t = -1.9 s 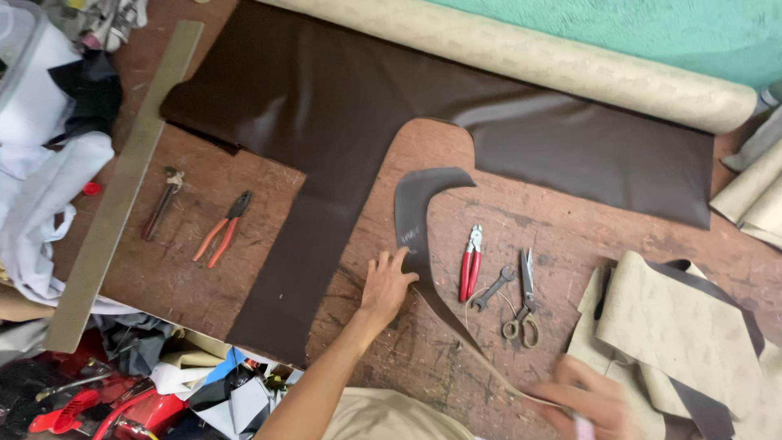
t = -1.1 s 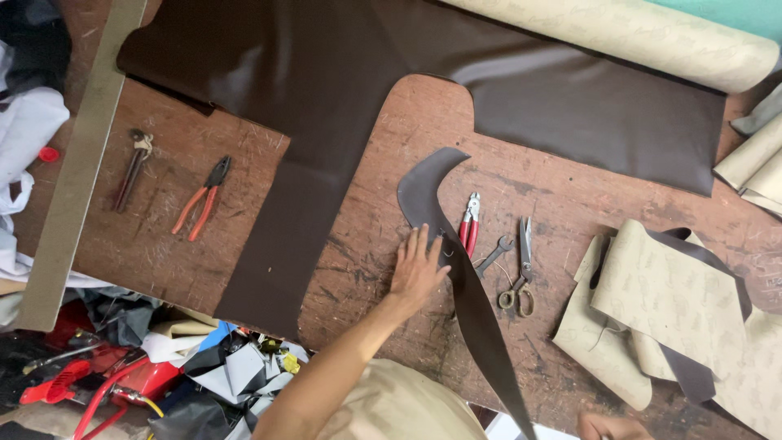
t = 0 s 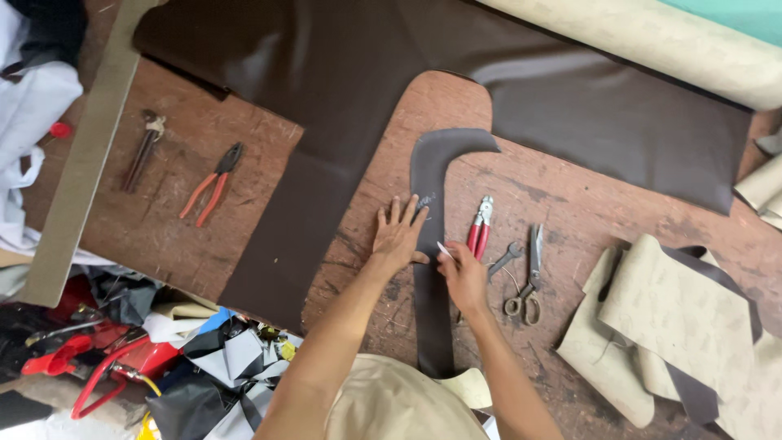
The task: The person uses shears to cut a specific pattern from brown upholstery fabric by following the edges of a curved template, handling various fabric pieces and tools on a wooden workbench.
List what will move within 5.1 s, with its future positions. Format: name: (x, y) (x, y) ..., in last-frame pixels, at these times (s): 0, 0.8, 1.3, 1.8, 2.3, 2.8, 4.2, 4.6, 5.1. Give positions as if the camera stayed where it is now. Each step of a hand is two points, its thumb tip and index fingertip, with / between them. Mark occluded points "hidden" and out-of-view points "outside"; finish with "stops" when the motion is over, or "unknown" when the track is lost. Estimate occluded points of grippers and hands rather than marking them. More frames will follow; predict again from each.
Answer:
small white marking chalk: (445, 251) (436, 242) (433, 245) (448, 251) (469, 336) (462, 324) (467, 323) (479, 318) hidden
left hand: (426, 263)/(424, 206) (422, 262)/(421, 204) (422, 266)/(421, 208) (424, 266)/(422, 207) (427, 312)/(435, 276) (429, 322)/(432, 298) (414, 304)/(406, 280) (438, 354)/(428, 321) (432, 338)/(440, 329)
right hand: (445, 255)/(446, 245) (436, 241)/(439, 238) (431, 244)/(434, 239) (446, 253)/(447, 247) (466, 337)/(467, 322) (440, 337)/(461, 310) (438, 331)/(451, 313) (457, 317)/(466, 306) (480, 309)/(468, 303)

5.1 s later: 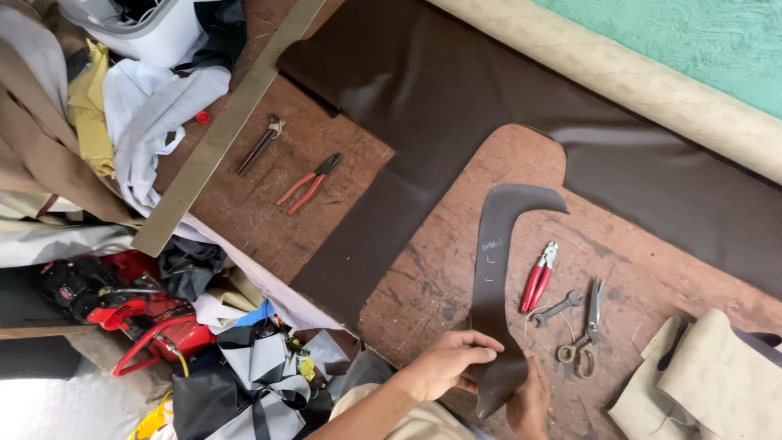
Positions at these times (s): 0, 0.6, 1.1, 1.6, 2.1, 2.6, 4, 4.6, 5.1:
curved brown vinyl template strip with beige backing: (489, 306) (484, 315) (474, 324) (466, 325) (436, 334) (464, 152) (397, 203) (444, 217) (329, 81)
left hand: (492, 354)/(499, 350) (462, 369)/(480, 366) (442, 395)/(459, 383) (438, 404)/(453, 382) (405, 390)/(423, 376) (494, 106)/(490, 93) (344, 322)/(353, 302) (329, 291)/(347, 291) (381, 264)/(369, 222)
right hand: (533, 358)/(520, 350) (502, 345)/(487, 341) (497, 296)/(475, 297) (486, 296)/(503, 277) (468, 291)/(469, 272) (414, 276)/(425, 287) (405, 220)/(410, 185) (371, 293)/(341, 276) (349, 11)/outside

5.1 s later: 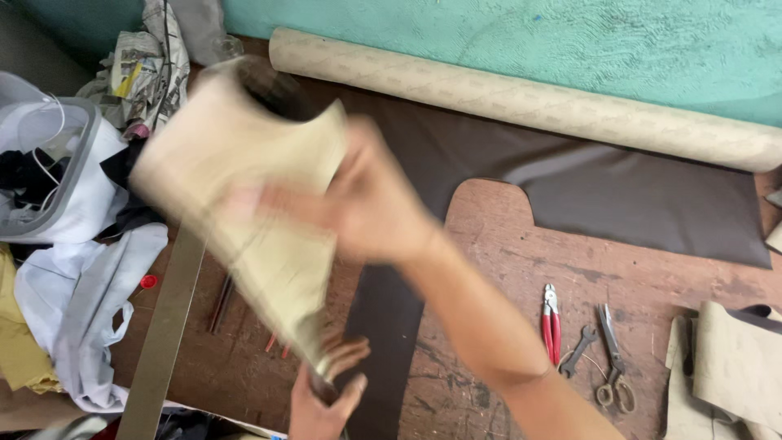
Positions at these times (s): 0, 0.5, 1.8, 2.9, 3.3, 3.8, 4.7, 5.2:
curved brown vinyl template strip with beige backing: (263, 244) (410, 287) (420, 295) (412, 288) (425, 286) (425, 280) (428, 265) (426, 267)
left hand: (358, 376)/(337, 331) (381, 388)/(386, 374) (376, 406)/(366, 412) (367, 244)/(365, 229) (419, 180)/(427, 168) (413, 159)/(408, 151) (446, 217)/(458, 190) (451, 189)/(459, 169)
right hand: (267, 204)/(250, 170) (444, 218)/(461, 209) (437, 207)/(450, 192) (418, 277)/(421, 260) (421, 282)/(425, 266) (425, 282)/(433, 265) (419, 278)/(431, 264) (421, 273)/(432, 261)

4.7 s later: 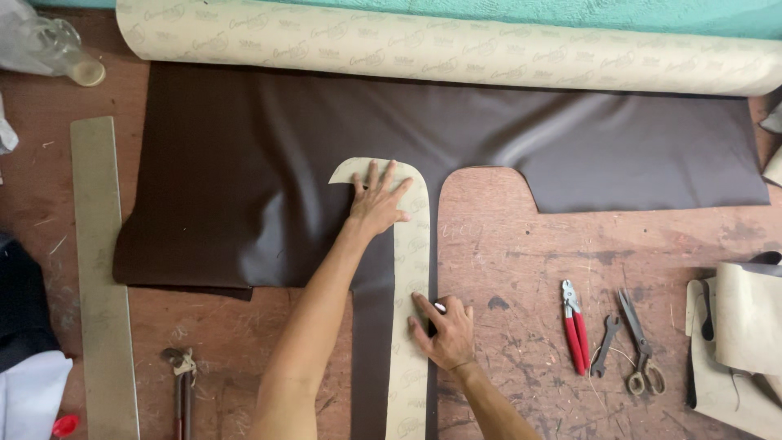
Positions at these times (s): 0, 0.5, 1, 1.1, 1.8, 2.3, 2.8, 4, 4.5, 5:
curved brown vinyl template strip with beige backing: (411, 293) (409, 295) (402, 291) (403, 295) (477, 346) (493, 341) (516, 402) stops
small white marking chalk: (440, 307) (438, 306) (430, 308) (430, 311) (478, 303) (738, 408) outside outside outside outside
rectangular brown vinyl panel with chalk writing and beige backing: hidden hidden hidden hidden hidden outside outside outside outside (678, 392)
left hand: (407, 220)/(410, 180) (401, 182)/(403, 152) (404, 184)/(412, 162) (406, 185)/(409, 160) outside/(418, 433) outside/(387, 418) outside/(412, 431) outside/(400, 435) outside (576, 409)/(562, 391)
right hand: (410, 321)/(416, 294) (410, 316)/(416, 292) (407, 317)/(410, 292) (408, 319)/(409, 294) (457, 322)/(453, 305) (713, 418)/(716, 396) outside outside outside outside

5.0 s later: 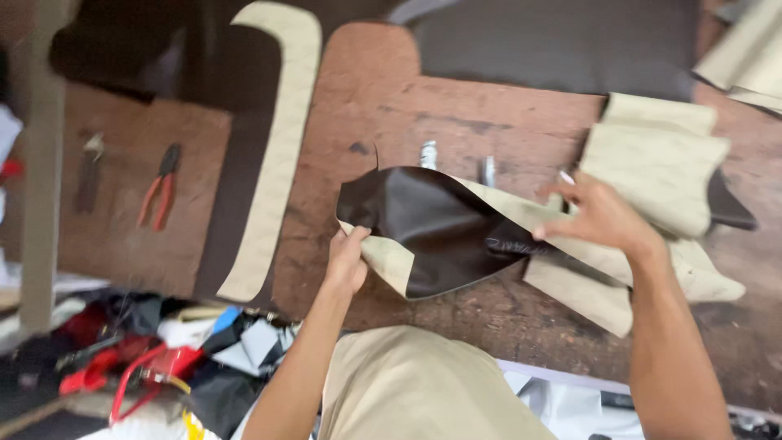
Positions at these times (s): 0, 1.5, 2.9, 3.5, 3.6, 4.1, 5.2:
small white marking chalk: (566, 178) (708, 198) hidden (480, 199) (457, 209) (387, 282) hidden
rectangular brown vinyl panel with chalk writing and beige backing: (458, 235) (483, 228) (475, 279) (464, 280) (472, 270) stops
metal shears with brass handles: (489, 171) (489, 171) (489, 171) (489, 171) (489, 171) (489, 171) (457, 189)
left hand: (368, 229)/(366, 218) (314, 276)/(305, 267) (300, 284)/(280, 267) (294, 286)/(277, 273) (325, 275)/(307, 264) (374, 264)/(385, 267) (380, 293)/(360, 286)
right hand: (541, 232)/(546, 192) (643, 194)/(690, 196) (628, 289)/(623, 270) (480, 207)/(476, 200) (456, 216)/(451, 206) (402, 273)/(404, 248) (479, 174)/(478, 160)

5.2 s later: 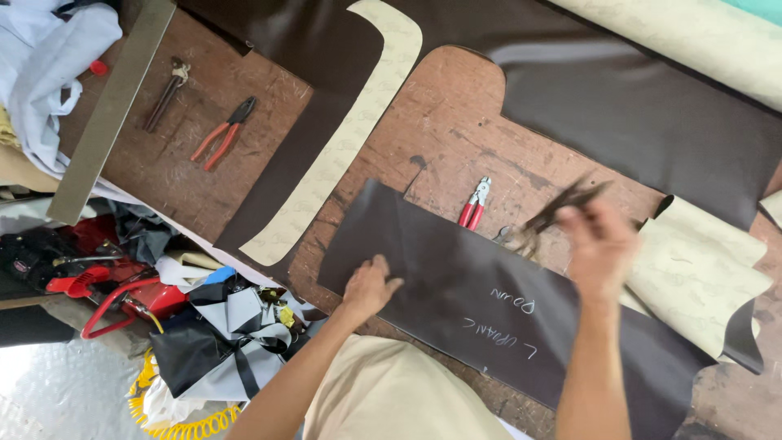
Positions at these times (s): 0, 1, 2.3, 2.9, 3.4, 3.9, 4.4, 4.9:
metal shears with brass handles: (550, 218) (455, 246) (435, 206) (429, 204) (435, 200) (430, 201) stops
left hand: (405, 285)/(388, 271) (446, 256)/(443, 243) (383, 232)/(355, 192) stops
right hand: (561, 211)/(567, 198) (465, 290)/(459, 278) (471, 226)/(468, 218) (462, 220)/(461, 216) (472, 220)/(469, 207) (462, 213)/(463, 211) (459, 223)/(461, 215) (460, 221)/(462, 213)

